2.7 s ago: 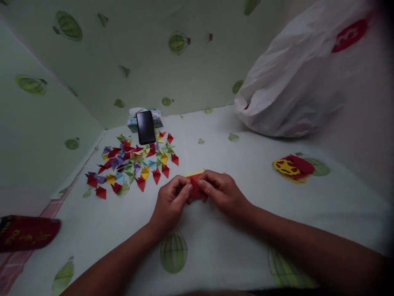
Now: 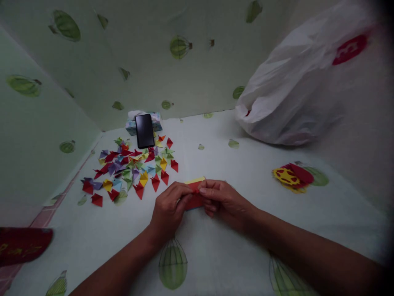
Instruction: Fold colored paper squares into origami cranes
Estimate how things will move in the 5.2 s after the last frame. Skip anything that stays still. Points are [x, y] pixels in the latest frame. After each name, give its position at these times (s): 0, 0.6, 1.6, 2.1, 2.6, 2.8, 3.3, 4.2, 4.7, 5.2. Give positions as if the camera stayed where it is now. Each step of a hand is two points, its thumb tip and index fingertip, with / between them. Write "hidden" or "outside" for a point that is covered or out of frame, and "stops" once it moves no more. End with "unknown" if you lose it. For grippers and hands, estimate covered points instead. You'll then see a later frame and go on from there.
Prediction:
red origami crane: [196, 191] [195, 191] [194, 194] [194, 196] [196, 198] [196, 195] [198, 196] [199, 196] [201, 198] [199, 195]
left hand: [190, 193]/[194, 195] [190, 194]/[194, 195] [194, 199]/[191, 188] [195, 201]/[192, 189] [195, 205]/[197, 197] [195, 203]/[198, 193] [196, 196]/[196, 194] [202, 202]/[199, 195] [199, 200]/[198, 196] [196, 195]/[195, 194]
right hand: [198, 189]/[201, 195] [196, 192]/[201, 196] [199, 194]/[195, 190] [197, 198]/[193, 199] [200, 191]/[202, 195] stops

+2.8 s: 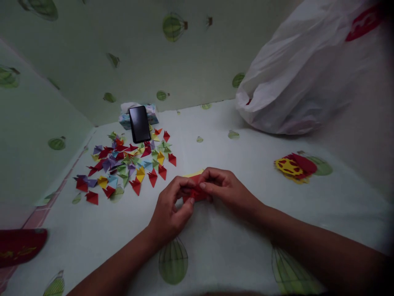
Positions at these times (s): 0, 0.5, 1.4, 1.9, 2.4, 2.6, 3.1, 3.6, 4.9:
left hand: [194, 198]/[197, 187] [195, 191]/[195, 188] [202, 197]/[199, 190] [198, 195]/[197, 190] [195, 189]/[194, 189] [198, 192]/[195, 188] [199, 193]/[195, 188] [198, 193]/[196, 187] [191, 189]/[191, 187]

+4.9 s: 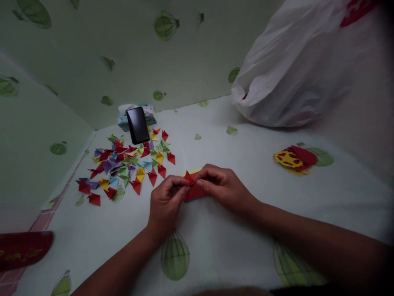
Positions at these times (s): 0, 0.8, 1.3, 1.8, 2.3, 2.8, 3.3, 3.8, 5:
red origami crane: [190, 180] [192, 184] [192, 185] [193, 186] [192, 182] [192, 184] [191, 185] [192, 189] [193, 191]
left hand: [189, 186]/[189, 185] [187, 186]/[191, 189] [184, 188]/[192, 189] [189, 188]/[192, 193] [188, 187]/[194, 186] [189, 189]/[194, 190] [188, 185]/[190, 186] [189, 184]/[190, 185] [191, 186]/[193, 187]

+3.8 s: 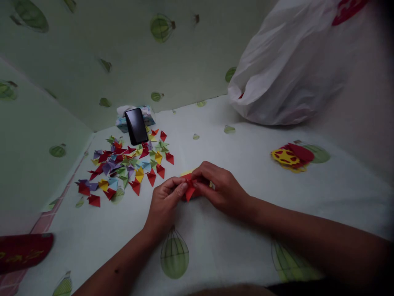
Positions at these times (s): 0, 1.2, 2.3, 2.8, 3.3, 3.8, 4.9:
red origami crane: [190, 188] [191, 190] [188, 180] stops

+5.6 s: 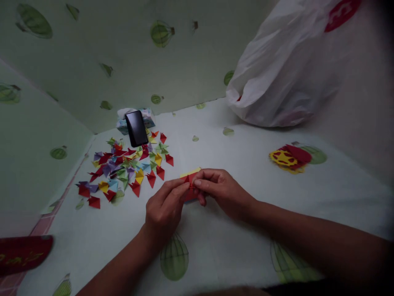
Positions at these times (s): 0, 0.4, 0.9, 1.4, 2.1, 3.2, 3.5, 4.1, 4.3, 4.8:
left hand: [184, 190]/[190, 184] [186, 190]/[191, 184] [182, 182]/[180, 181] [186, 187]/[186, 186] [184, 188]/[187, 187] [186, 189]/[188, 188] [188, 189]/[188, 188] [184, 186]/[182, 183] [184, 187]/[183, 184] [187, 188]/[187, 186]
right hand: [193, 181]/[196, 191] [191, 182]/[197, 190] [194, 181]/[193, 183] [194, 182]/[189, 183] [192, 185]/[191, 189] [193, 187]/[192, 193] [194, 186]/[193, 193] [194, 182]/[193, 184] [193, 184]/[192, 186] [192, 186]/[194, 190]

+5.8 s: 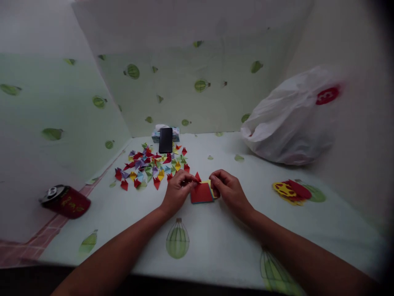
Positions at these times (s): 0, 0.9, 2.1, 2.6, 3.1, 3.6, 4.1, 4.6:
red origami crane: [196, 178] [185, 151] [191, 157] stops
left hand: [196, 182]/[197, 181] [190, 153]/[188, 153] unknown

